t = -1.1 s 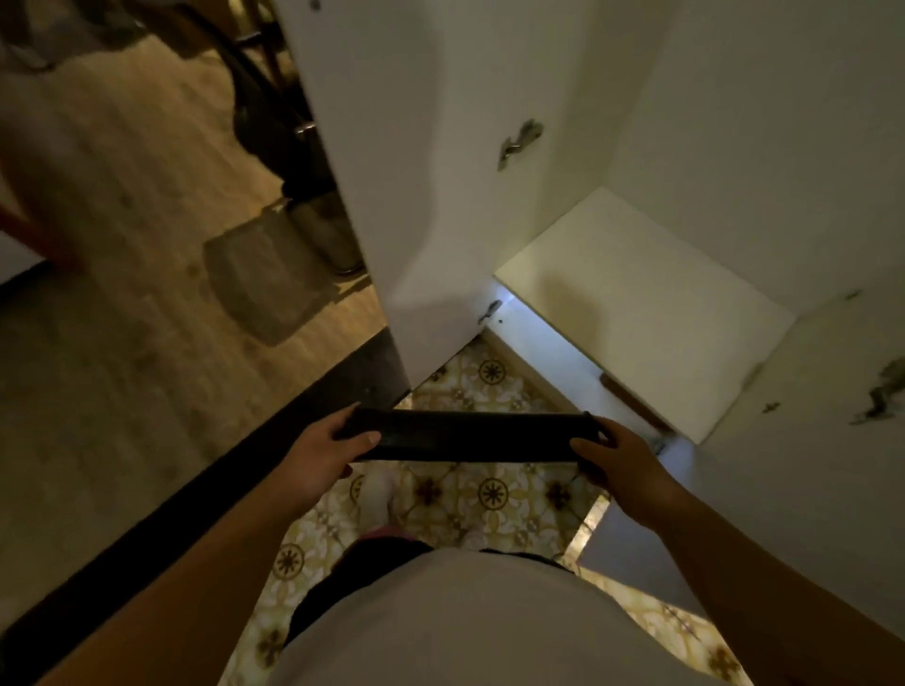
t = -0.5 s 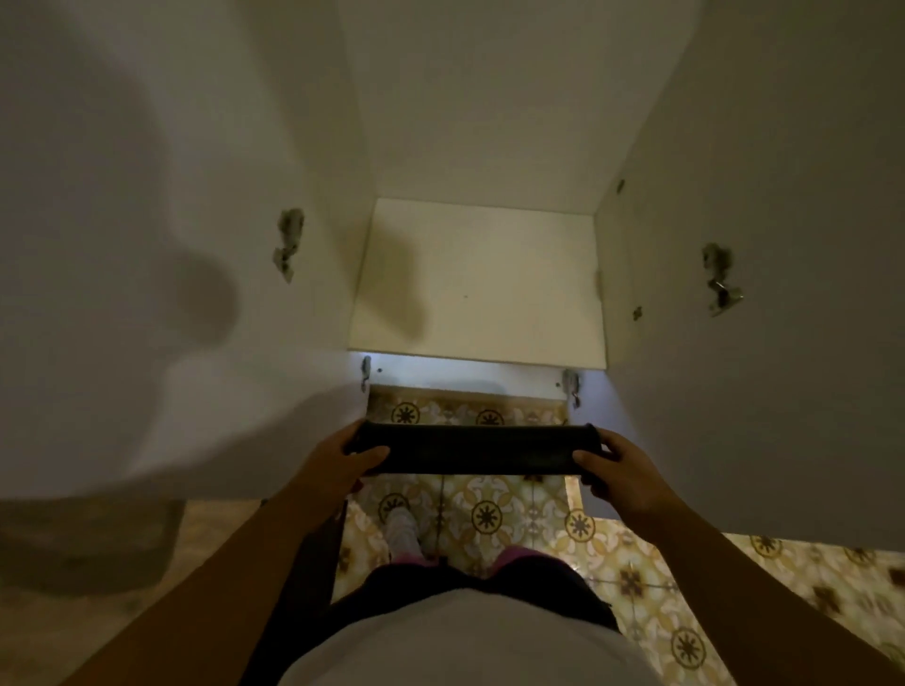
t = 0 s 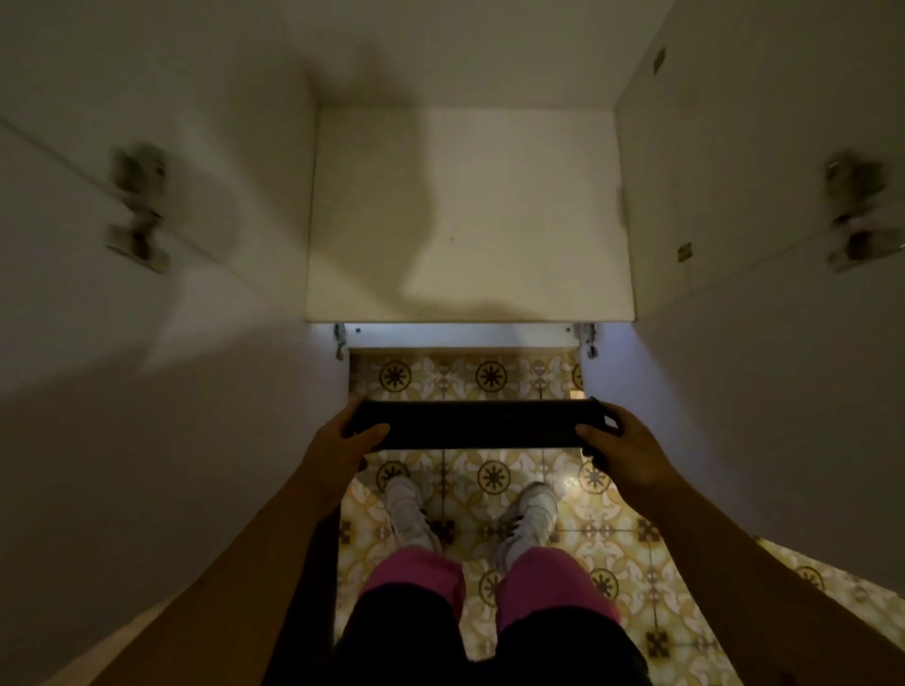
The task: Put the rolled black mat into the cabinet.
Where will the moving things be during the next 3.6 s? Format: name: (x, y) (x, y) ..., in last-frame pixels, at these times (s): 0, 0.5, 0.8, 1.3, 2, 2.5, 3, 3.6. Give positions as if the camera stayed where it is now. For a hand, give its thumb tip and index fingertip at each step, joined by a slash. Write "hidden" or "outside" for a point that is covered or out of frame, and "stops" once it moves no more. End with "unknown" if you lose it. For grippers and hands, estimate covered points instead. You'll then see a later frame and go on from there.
rolled black mat: (481, 423) (463, 361) (447, 347) (428, 332) (393, 311) (375, 298) (357, 290) (367, 300)
left hand: (391, 427)/(369, 397) (411, 361)/(402, 345) (403, 350)/(396, 337) (387, 346)/(373, 329) (376, 348)/(354, 342) (373, 343)/(349, 342) (364, 335)/(351, 334) (369, 337)/(346, 338)
right hand: (576, 428)/(586, 405) (515, 366)/(520, 356) (492, 351)/(497, 340) (475, 327)/(476, 318) (390, 322)/(396, 313) (377, 315)/(383, 303) (366, 309)/(367, 295) (391, 320)/(388, 304)

